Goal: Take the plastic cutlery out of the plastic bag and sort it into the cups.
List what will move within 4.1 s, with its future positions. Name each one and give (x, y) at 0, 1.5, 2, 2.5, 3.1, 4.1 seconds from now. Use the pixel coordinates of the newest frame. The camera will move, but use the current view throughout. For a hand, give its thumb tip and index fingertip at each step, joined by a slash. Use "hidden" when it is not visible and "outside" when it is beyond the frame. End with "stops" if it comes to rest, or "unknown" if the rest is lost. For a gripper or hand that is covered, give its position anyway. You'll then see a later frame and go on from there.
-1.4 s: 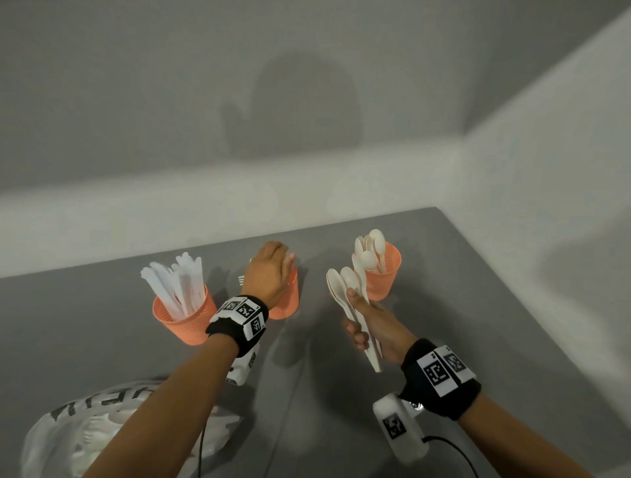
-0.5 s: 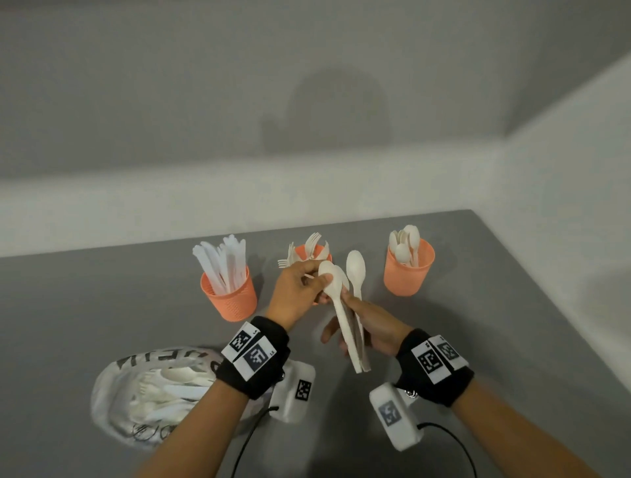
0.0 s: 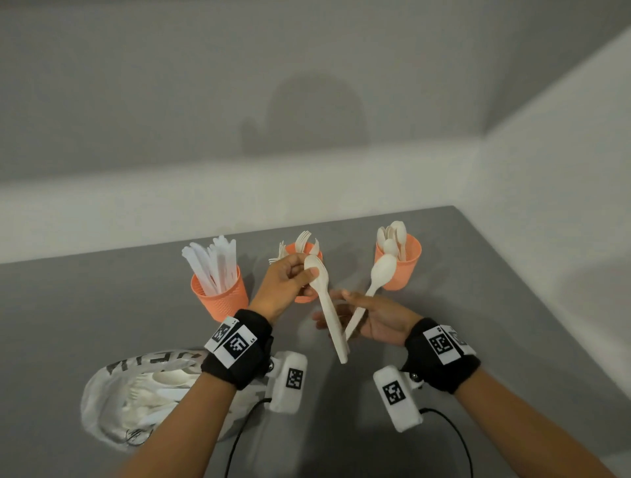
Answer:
bunch of white plastic spoons: (340, 307) (450, 209) (419, 228) (395, 239) hidden hidden
printed plastic bag: (158, 397) (158, 397) (158, 397) (158, 397) (181, 392) (191, 381)
left hand: (315, 270)/(321, 265) (213, 314)/(211, 301) (156, 389)/(153, 377) (154, 391)/(152, 378) (144, 408)/(144, 396) (117, 415)/(133, 370)
right hand: (338, 290)/(317, 296) (441, 206)/(442, 196) (413, 221)/(413, 215) (401, 220)/(394, 220) (284, 241)/(269, 238) (184, 410)/(195, 367)

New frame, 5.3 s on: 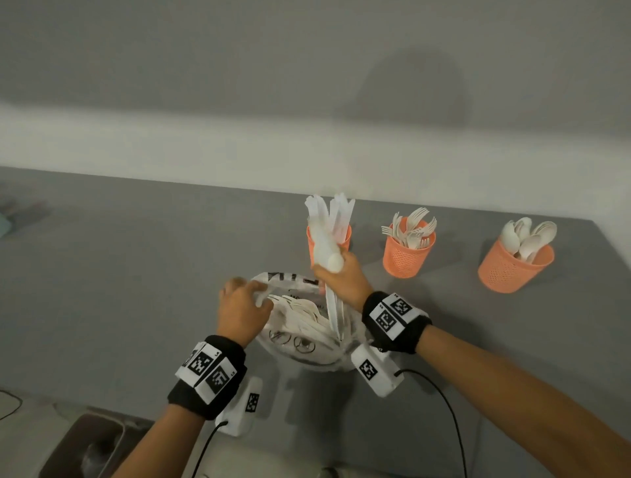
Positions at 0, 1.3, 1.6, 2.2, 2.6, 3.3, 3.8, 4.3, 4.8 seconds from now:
bunch of mixed white plastic cutlery: (330, 274) (383, 268) (399, 272) (412, 276) (411, 279) (415, 275) (420, 272) (422, 256) (415, 255)
few white plastic knives: hidden hidden hidden hidden hidden (387, 253) (370, 265) (313, 179) (330, 214)
left hand: (264, 297)/(264, 283) (413, 260)/(405, 260) (420, 248)/(419, 261) (404, 255)/(399, 254) (387, 254)/(390, 258) (404, 264)/(405, 266) (375, 237)/(387, 254) (323, 157)/(327, 186) (338, 193)/(335, 203)
right hand: (311, 268)/(314, 254) (363, 284)/(363, 276) (377, 274)/(379, 285) (393, 273)/(393, 275) (401, 271)/(391, 280) (399, 272)/(392, 277) (405, 261)/(393, 271) (406, 244)/(398, 254) (400, 246)/(390, 250)

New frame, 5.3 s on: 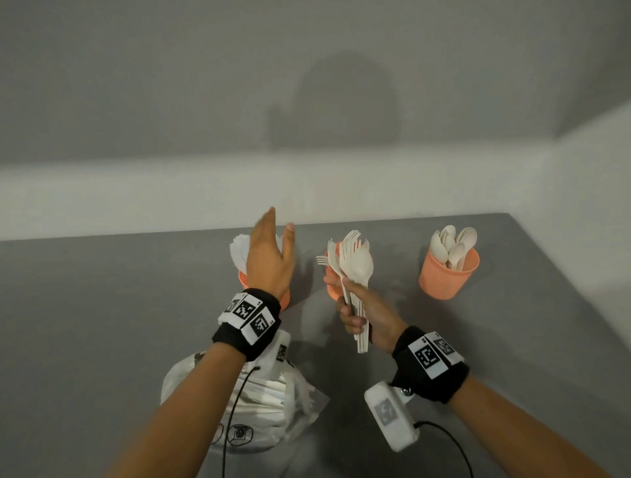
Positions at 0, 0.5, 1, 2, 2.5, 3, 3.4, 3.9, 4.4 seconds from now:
bunch of mixed white plastic cutlery: (356, 291) (354, 309) (364, 321) (387, 301) hidden hidden hidden hidden hidden
few white plastic forks: hidden hidden hidden hidden (360, 277) (345, 223) (351, 236) hidden hidden
white plastic spoon: hidden hidden hidden hidden (501, 283) (500, 223) (474, 245) hidden hidden
left hand: (289, 223)/(271, 208) (345, 279)/(350, 271) (358, 289)/(362, 286) (386, 302)/(393, 304) (362, 231)/(374, 260) (351, 189)/(353, 209) (362, 221)/(350, 204) (361, 235)/(355, 220) (378, 229)/(363, 210)
right hand: (343, 276)/(324, 277) (345, 297)/(329, 316) (354, 311)/(342, 334) (383, 321)/(382, 289) (501, 244)/(500, 248) (501, 217)/(509, 203) (479, 235)/(486, 220) (459, 238)/(459, 224) (441, 229)/(443, 214)

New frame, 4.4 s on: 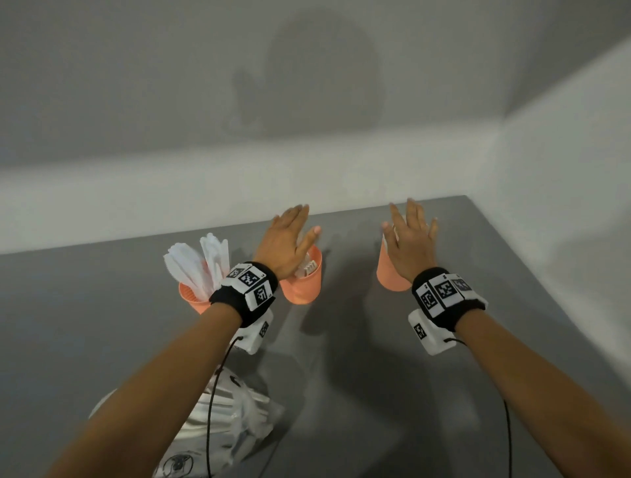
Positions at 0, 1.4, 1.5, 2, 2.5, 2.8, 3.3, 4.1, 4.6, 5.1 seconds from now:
printed plastic bag: (192, 426) (193, 415) (194, 413) (195, 403) (197, 401) (191, 409) (173, 423) stops
bunch of mixed white plastic cutlery: hidden (177, 400) (180, 404) (185, 391) (181, 386) (196, 349) (243, 294) (239, 329) (259, 314) (261, 321)
left hand: (319, 229)/(307, 207) (124, 411)/(143, 380) (126, 410)/(145, 378) (128, 396)/(139, 368) (129, 395)/(141, 371) (121, 369)/(134, 362) (208, 324)/(255, 338) (260, 307)/(266, 325) (233, 281)/(231, 273) (241, 296)/(241, 296)
right hand: (388, 223)/(391, 205) (185, 429)/(188, 384) (178, 431)/(186, 380) (191, 419)/(195, 374) (180, 407)/(180, 369) (176, 359)/(178, 351) (209, 291)/(210, 298) (218, 349)/(215, 364) (235, 330)/(241, 328) (249, 314)/(242, 328)

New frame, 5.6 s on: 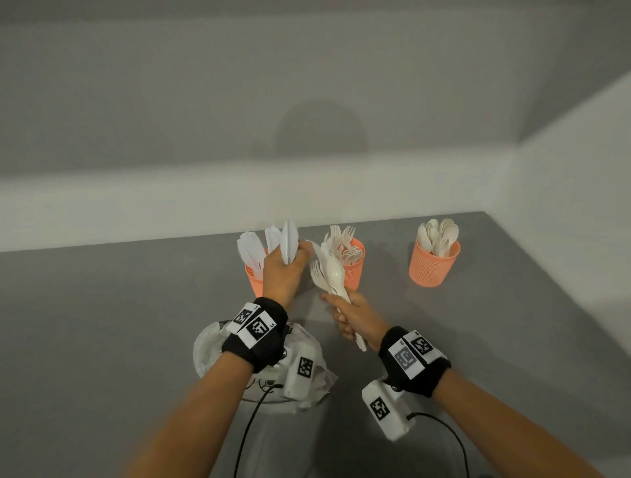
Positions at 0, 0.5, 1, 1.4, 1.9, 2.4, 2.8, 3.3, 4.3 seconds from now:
bunch of mixed white plastic cutlery: (338, 291) (345, 287) (340, 283) (351, 274) (356, 280) (359, 283) (355, 281) (368, 289) (368, 292)
few white plastic knives: (289, 254) (300, 261) (303, 285) (239, 220) (258, 245) hidden hidden hidden hidden
few white plastic forks: hidden hidden hidden hidden hidden hidden hidden (299, 267) (303, 282)
left hand: (308, 247)/(310, 250) (304, 242)/(304, 249) (302, 258)/(315, 275) (240, 189)/(249, 219) (265, 216)/(260, 225) (278, 239)/(276, 240) (324, 242)/(324, 242) (296, 241)/(311, 236) (325, 253)/(319, 263)
right hand: (325, 294)/(321, 293) (334, 279)/(329, 283) (328, 278)/(320, 281) (341, 273)/(337, 283) (343, 272)/(341, 286) (346, 270)/(335, 277) (343, 265)/(330, 269) (352, 274)/(340, 278) (356, 278)/(337, 286)

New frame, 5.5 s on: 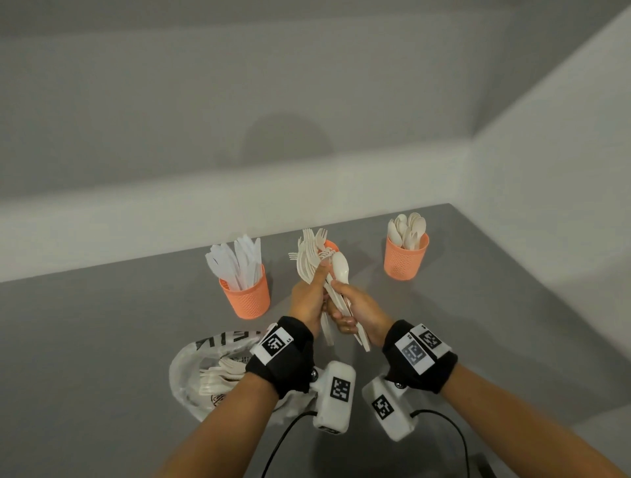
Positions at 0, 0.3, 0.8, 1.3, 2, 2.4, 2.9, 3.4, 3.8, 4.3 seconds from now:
printed plastic bag: (235, 376) (235, 376) (235, 376) (235, 376) (235, 376) (235, 376) (235, 376) (235, 376) (235, 376) (249, 383)
few white plastic forks: (314, 286) (316, 277) (309, 275) (306, 218) (319, 233) hidden hidden hidden hidden hidden
white plastic spoon: (348, 296) (357, 296) (429, 250) (446, 205) (418, 231) hidden hidden hidden hidden hidden
left hand: (326, 260)/(338, 275) (319, 256)/(329, 260) (319, 245)/(321, 265) (312, 197)/(317, 218) (324, 219)/(314, 203) (311, 224)/(313, 209) (351, 244)/(326, 230) (292, 209)/(278, 197) (213, 329)/(211, 324) (195, 394)/(221, 368)
right hand: (331, 279)/(327, 301) (337, 278)/(326, 292) (418, 232)/(412, 232) (443, 202)/(440, 194) (420, 222)/(413, 210) (409, 209)/(407, 200) (394, 223)/(399, 215) (345, 212)/(335, 210) (244, 375)/(243, 363) (224, 405)/(234, 384)

